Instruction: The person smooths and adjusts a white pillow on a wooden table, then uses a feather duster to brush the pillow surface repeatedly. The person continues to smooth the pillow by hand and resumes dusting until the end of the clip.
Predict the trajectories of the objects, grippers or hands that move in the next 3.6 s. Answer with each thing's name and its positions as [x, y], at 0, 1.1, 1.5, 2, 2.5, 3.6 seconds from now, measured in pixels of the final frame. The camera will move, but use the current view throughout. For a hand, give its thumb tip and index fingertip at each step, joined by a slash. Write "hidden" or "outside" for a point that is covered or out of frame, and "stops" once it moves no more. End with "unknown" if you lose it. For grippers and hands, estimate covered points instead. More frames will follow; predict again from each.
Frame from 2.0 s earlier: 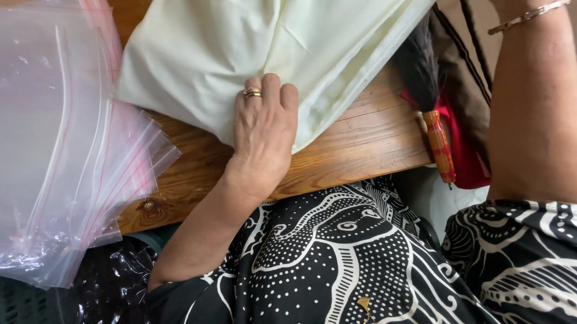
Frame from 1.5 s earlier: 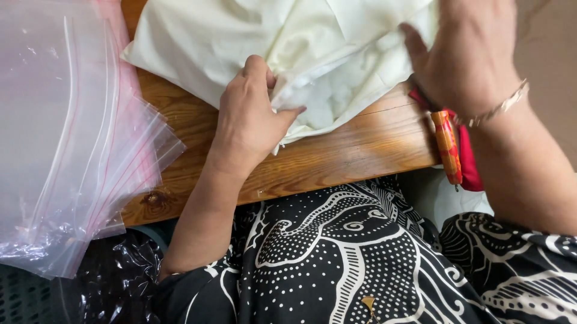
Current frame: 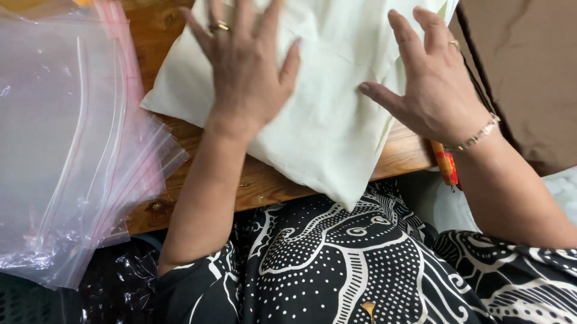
white pillow: [302, 72] [254, 60] [253, 58] [246, 62] [244, 54] [235, 68]
left hand: [303, 46]/[279, 0] [332, 88]/[314, 24] [338, 95]/[330, 45] [320, 118]/[317, 61] [327, 107]/[314, 63] [331, 99]/[318, 68]
right hand: [363, 88]/[394, 15] [366, 93]/[373, 97] [388, 6]/[403, 22] outside outside [324, 182]/[325, 177]

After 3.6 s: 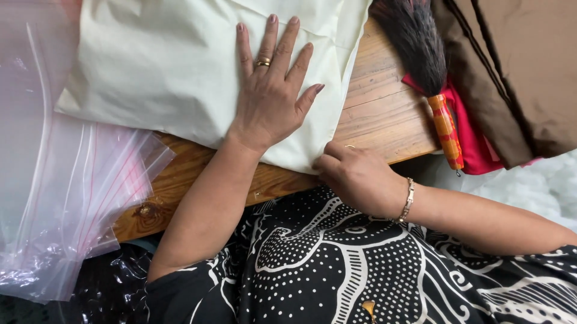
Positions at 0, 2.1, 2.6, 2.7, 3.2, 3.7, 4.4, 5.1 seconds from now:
white pillow: [216, 50] [277, 37] [297, 55] [302, 51] [312, 100] [308, 94] [302, 77] [294, 77]
left hand: [327, 83]/[311, 47] [345, 165]/[346, 165] [242, 74]/[206, 31] [252, 87]/[234, 65] [294, 138]/[301, 104] [283, 75]/[272, 31] [269, 71]/[251, 52] [236, 77]/[223, 79]
right hand: [321, 174]/[321, 168] outside [375, 35]/[357, 36] [383, 8]/[357, 17] [344, 3]/[359, 1] [317, 49]/[324, 6] [257, 79]/[274, 47] [368, 25]/[342, 4]

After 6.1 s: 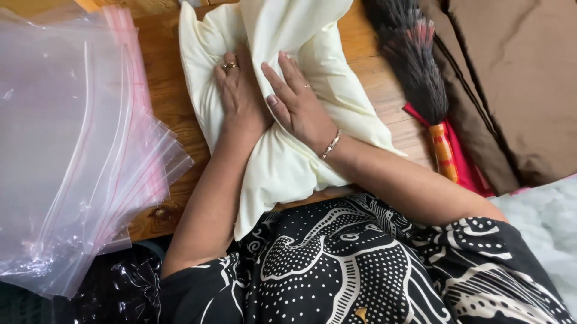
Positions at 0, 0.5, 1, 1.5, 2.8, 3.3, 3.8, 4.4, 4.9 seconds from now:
white pillow: [288, 99] [299, 99] [293, 93] [289, 87] [296, 85] [294, 94] [297, 95] [296, 76] [298, 78]
left hand: [275, 68]/[269, 52] [285, 81]/[275, 47] [290, 80]/[275, 48] [283, 65]/[247, 30] [237, 63]/[193, 31] [269, 128]/[278, 101] [293, 129]/[282, 84] [302, 150]/[296, 113] [300, 161]/[299, 116]
right hand: [273, 92]/[270, 63] [280, 25]/outside [307, 14]/[307, 3] [305, 5]/outside [341, 22]/[364, 12] [320, 129]/[310, 90] [336, 123]/[329, 84] [323, 147]/[306, 138] [333, 146]/[320, 132]

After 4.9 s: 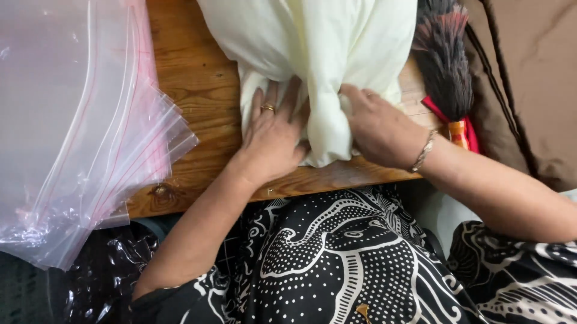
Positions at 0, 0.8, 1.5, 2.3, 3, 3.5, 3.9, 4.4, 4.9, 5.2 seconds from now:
white pillow: [316, 59] [309, 73] [315, 88] [312, 94] [315, 97] [319, 94] [333, 81] [325, 77] [322, 109] [313, 116]
left hand: [309, 147]/[312, 100] [307, 74]/[279, 17] [275, 29]/outside [255, 14]/outside [241, 19]/outside [246, 31]/[219, 40] [267, 66]/[234, 57] [299, 41]/[286, 19] [245, 86]/[248, 69] [301, 43]/[295, 10]
right hand: [345, 134]/[332, 119] [322, 82]/[304, 55] [344, 27]/outside unknown

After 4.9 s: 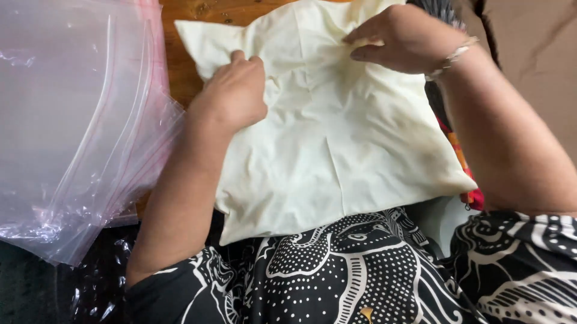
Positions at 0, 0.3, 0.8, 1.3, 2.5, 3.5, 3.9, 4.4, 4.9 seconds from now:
white pillow: [325, 117] [316, 123] [318, 121] [318, 107] [315, 112] [298, 70] [306, 78] [309, 72] [303, 66]
left hand: [251, 94]/[254, 78] [305, 54]/[300, 23] [289, 63]/[289, 41] [301, 58]/[272, 13] [305, 59]/[285, 58] [247, 43]/[230, 48] [273, 37]/[245, 0] [273, 38]/[237, 11] [291, 70]/[291, 57]
right hand: [355, 51]/[368, 47] [317, 139]/[315, 104] [322, 99]/[320, 96] [317, 34]/outside [293, 8]/outside [369, 30]/[356, 25] [334, 53]/[340, 41] [343, 36]/[351, 26] [331, 76]/[333, 70]

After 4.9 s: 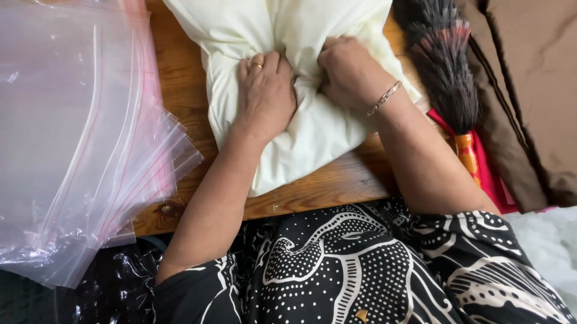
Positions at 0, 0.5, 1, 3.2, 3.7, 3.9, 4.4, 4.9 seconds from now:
white pillow: [302, 72] [306, 81] [320, 109] [314, 73] [312, 77] [319, 73] [315, 75] [329, 103]
left hand: [290, 77]/[289, 63] [294, 79]/[260, 20] [287, 100]/[268, 66] [276, 52]/outside [303, 109]/[293, 107] [254, 97]/[224, 51] [313, 143]/[304, 139] [316, 85]/[293, 30]
right hand: [331, 82]/[333, 74] [357, 47]/outside [380, 59]/[389, 51] unknown

